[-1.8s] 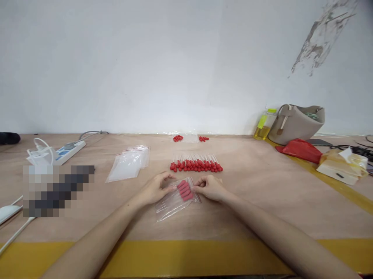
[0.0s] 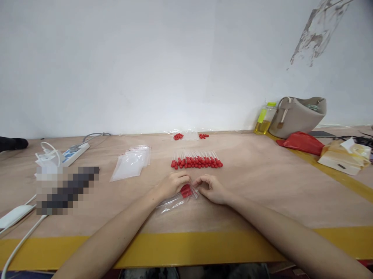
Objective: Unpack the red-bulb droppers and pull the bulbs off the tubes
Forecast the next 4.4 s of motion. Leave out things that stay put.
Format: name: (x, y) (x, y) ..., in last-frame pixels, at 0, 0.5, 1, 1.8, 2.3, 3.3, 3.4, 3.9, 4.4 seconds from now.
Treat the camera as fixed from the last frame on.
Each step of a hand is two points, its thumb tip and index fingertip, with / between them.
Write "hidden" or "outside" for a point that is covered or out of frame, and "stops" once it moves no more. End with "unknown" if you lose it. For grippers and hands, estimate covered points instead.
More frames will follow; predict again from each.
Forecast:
clear zip bag: (177, 200) (178, 199) (175, 196) (181, 188) (181, 187) (182, 186) (182, 186) (182, 186) (180, 190)
small bunch of red-bulb droppers: hidden hidden (178, 193) (181, 185) (181, 184) (190, 179) (191, 178) (208, 160) (183, 156)
bunch of red-bulb droppers: (180, 198) (180, 198) (179, 197) (182, 191) (182, 190) (183, 186) stops
left hand: (188, 181)/(191, 187) (190, 186)/(190, 191) (184, 183)/(188, 185) (180, 194)/(186, 174) (181, 193)/(186, 177) (181, 191)/(184, 180) (181, 191)/(184, 180) (181, 192)/(186, 181) (178, 201)/(185, 182)
right hand: (197, 188)/(193, 187) (196, 186)/(196, 192) (199, 187)/(197, 191) (190, 198)/(187, 180) (189, 196)/(190, 183) (197, 181)/(198, 177) (198, 181)/(199, 175) (215, 151)/(217, 151) (184, 156)/(179, 154)

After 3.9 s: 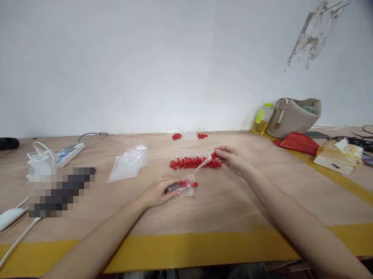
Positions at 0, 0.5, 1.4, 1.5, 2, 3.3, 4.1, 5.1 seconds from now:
clear zip bag: (181, 187) (179, 190) (181, 189) (182, 189) (182, 190) (185, 193) (177, 191) (138, 167)
small bunch of red-bulb droppers: (207, 160) (182, 157) hidden hidden hidden hidden hidden hidden
bunch of red-bulb droppers: (182, 185) (181, 187) (182, 186) (183, 186) (184, 188) (198, 190) (213, 171) (175, 160)
left hand: (180, 192)/(185, 181) (177, 202)/(184, 183) (179, 200)/(184, 180) (180, 199)/(184, 179) (181, 203)/(185, 178) (180, 208)/(188, 183) (177, 187)/(181, 174) (134, 161)/(131, 163)
right hand: (215, 151)/(216, 151) (182, 156)/(178, 154) (198, 188)/(196, 184) (193, 188)/(190, 184) (191, 192)/(191, 185) (205, 197)/(198, 189) (215, 168)/(215, 166) (175, 157)/(173, 156)

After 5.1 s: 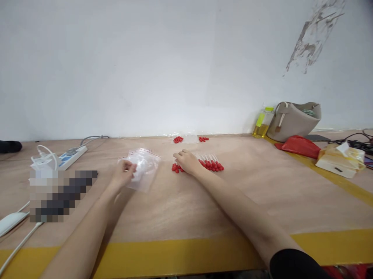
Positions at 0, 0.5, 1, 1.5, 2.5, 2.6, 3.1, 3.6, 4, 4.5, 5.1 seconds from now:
clear zip bag: (142, 170) (134, 176) (131, 175) stops
clear dropper tube: hidden hidden hidden (180, 158) (201, 180) (201, 179) (199, 180) (198, 182) (203, 172) (196, 179) (193, 185)
red rubber bulb: hidden hidden hidden (177, 165) (188, 178) (188, 177) (191, 179) (190, 181) (169, 166) (160, 169) hidden
left hand: (137, 164)/(133, 166) (149, 167)/(148, 162) (158, 168)/(158, 161) (182, 161)/(178, 161) (186, 179)/(189, 176) (187, 179)/(190, 176) (192, 181)/(195, 178) (189, 181)/(189, 185) (169, 168)/(172, 163) (164, 172)/(164, 170) (168, 174)/(167, 169)
right hand: (177, 160)/(175, 159) (172, 168)/(171, 162) (213, 168)/(209, 161) (209, 190)/(204, 181) (205, 184)/(202, 169) (201, 184)/(199, 170) (199, 180)/(199, 183) (200, 180)/(201, 185) (207, 175)/(202, 175) (198, 187)/(196, 188) (192, 197)/(188, 189)

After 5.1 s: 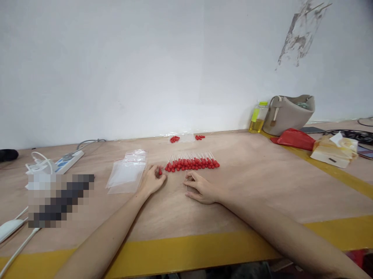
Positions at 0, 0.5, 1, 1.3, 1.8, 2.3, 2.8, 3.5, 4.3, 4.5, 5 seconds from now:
clear dropper tube: hidden hidden (170, 158) (176, 150) (195, 180) (193, 185) (200, 175) (189, 176) (186, 181) stops
red rubber bulb: hidden hidden (167, 163) (170, 159) (183, 178) (184, 185) (175, 179) (155, 171) hidden hidden hidden
clear dropper tube: hidden hidden hidden hidden hidden hidden hidden hidden hidden (171, 161) (174, 149)
red rubber bulb: hidden hidden hidden hidden hidden hidden hidden hidden hidden (167, 166) (168, 158)
left hand: (164, 175)/(163, 169) (172, 167)/(167, 166) (166, 163)/(164, 165) (168, 164)/(167, 162) (182, 181)/(184, 177) (184, 185)/(183, 187) (175, 179)/(178, 178) (161, 172)/(158, 167) (167, 168)/(165, 166) (173, 166)/(168, 167) (167, 162)/(165, 163)
right hand: (188, 196)/(184, 188) (184, 193)/(184, 185) (184, 188)/(183, 176) (196, 173)/(197, 158) (194, 180)/(192, 181) (194, 184)/(196, 188) (203, 176)/(200, 178) (189, 177)/(192, 180) (192, 179)/(191, 174) (196, 175)/(195, 171) (198, 174)/(199, 160)

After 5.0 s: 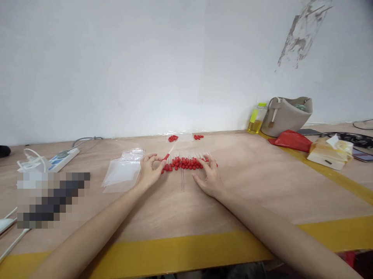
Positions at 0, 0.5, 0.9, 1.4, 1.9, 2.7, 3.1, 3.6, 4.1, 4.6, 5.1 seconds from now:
clear dropper tube: (173, 148) (191, 179) (189, 183) (188, 186) (191, 173) (186, 180) stops
red rubber bulb: (166, 157) (180, 179) (180, 183) (180, 186) (152, 163) (155, 167) stops
clear dropper tube: hidden hidden hidden hidden hidden hidden hidden hidden (172, 154) (192, 177) (190, 181)
red rubber bulb: hidden hidden hidden hidden hidden hidden hidden hidden (167, 160) (181, 176) (182, 181)
left hand: (165, 161)/(163, 162) (176, 180)/(176, 178) (182, 185)/(181, 185) (180, 186)/(181, 190) (151, 165)/(153, 160) (159, 166)/(157, 161) (159, 167)/(158, 161) (170, 163)/(166, 163) (171, 157)/(169, 161) (176, 176)/(176, 175) (184, 182)/(183, 183)
right hand: (196, 174)/(197, 159) (191, 181)/(188, 178) (190, 183)/(188, 184) (189, 186)/(190, 189) (196, 175)/(193, 172) (182, 191)/(183, 174) (185, 190)/(185, 172) (191, 184)/(192, 172) (193, 182)/(193, 171) (192, 179)/(188, 171) (190, 182)/(188, 182)

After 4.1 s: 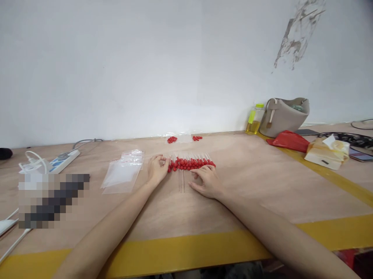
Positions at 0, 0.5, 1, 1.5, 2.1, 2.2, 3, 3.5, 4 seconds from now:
clear dropper tube: (170, 156) (190, 178) (187, 182) (187, 186) (187, 188) (188, 188) (191, 173) (188, 178) (184, 181)
red rubber bulb: (165, 162) (178, 177) (180, 182) (180, 186) (180, 188) (181, 188) (153, 163) (153, 166) hidden
left hand: (169, 159)/(167, 163) (173, 177)/(174, 176) (181, 183)/(181, 185) (180, 187)/(179, 191) (179, 188)/(178, 191) (179, 188)/(178, 191) (152, 166)/(154, 161) (159, 166)/(157, 166) (168, 169)/(169, 161)
right hand: (191, 183)/(191, 173) (190, 180)/(185, 172) (187, 183)/(186, 184) (188, 186)/(187, 188) (189, 187)/(192, 191) (189, 188)/(192, 191) (196, 174)/(191, 172) (193, 179)/(187, 178) (184, 187)/(184, 182)

